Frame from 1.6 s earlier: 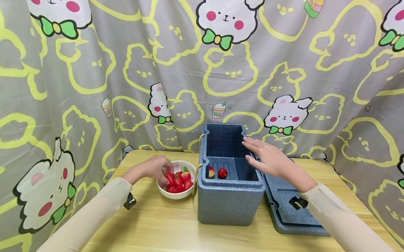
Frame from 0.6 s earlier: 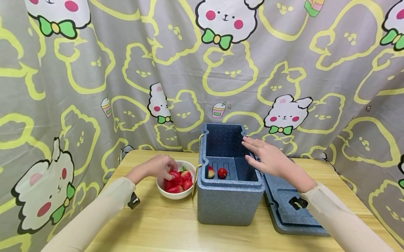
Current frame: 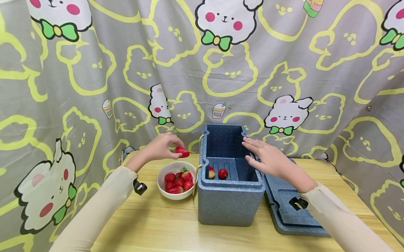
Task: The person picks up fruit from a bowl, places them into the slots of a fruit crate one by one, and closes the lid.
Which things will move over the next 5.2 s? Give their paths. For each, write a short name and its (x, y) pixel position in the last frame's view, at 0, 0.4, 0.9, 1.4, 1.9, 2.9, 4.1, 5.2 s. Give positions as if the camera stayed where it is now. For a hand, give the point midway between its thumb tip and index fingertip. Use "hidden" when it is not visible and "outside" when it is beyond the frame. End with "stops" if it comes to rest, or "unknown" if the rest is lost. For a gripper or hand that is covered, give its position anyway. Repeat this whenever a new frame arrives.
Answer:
red strawberry: (182, 152) (191, 139) (212, 133) (223, 142) (222, 167) hidden hidden hidden
left hand: (181, 153) (191, 140) (211, 133) (224, 142) (225, 142) (204, 141) (174, 175) (170, 176)

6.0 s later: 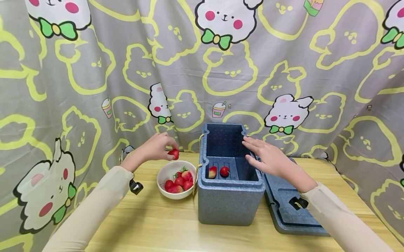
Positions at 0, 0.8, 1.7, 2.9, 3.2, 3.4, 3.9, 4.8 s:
red cherry with stem: (174, 154) (195, 129) (219, 141) (228, 158) stops
left hand: (175, 156) (197, 130) (223, 142) (203, 137) (193, 143) (191, 152) (188, 174) (188, 184)

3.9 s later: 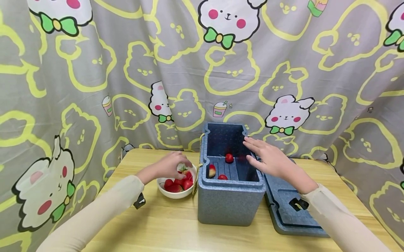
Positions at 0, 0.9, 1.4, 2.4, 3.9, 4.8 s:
red cherry with stem: (187, 184) (187, 184) (187, 179) (183, 171) (213, 134) (229, 165)
left hand: (188, 174) (188, 183) (191, 184) (184, 174) (215, 135) (223, 141)

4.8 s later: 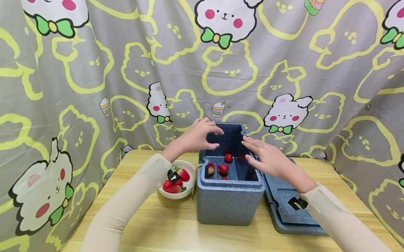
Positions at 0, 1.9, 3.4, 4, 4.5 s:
long strawberry with green leaves: (184, 175) (183, 174) (182, 171) (179, 161) (178, 148)
left hand: (221, 141) (182, 173) (181, 174) (177, 163) (176, 151)

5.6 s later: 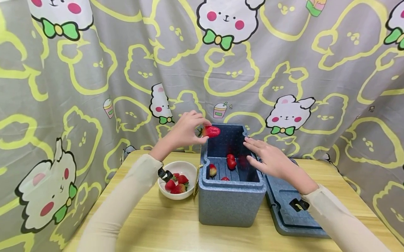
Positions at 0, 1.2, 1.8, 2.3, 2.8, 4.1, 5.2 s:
long strawberry with green leaves: (211, 131) (221, 168) stops
small red strawberry: (183, 179) (183, 179) (183, 179) (183, 179) (183, 179) (183, 175) (181, 156)
left hand: (209, 132) (225, 140) (210, 137) (191, 148) (183, 172) (182, 179) (181, 159)

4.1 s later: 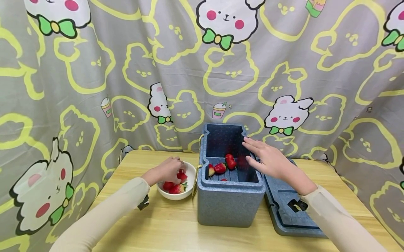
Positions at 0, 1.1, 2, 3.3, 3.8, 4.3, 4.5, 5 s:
small red strawberry: (182, 176) (180, 156) (193, 135) (221, 137) (222, 143) (232, 173) stops
left hand: (181, 179) (180, 159) (193, 137) (222, 138) (222, 138) (219, 137) (214, 137) (198, 141)

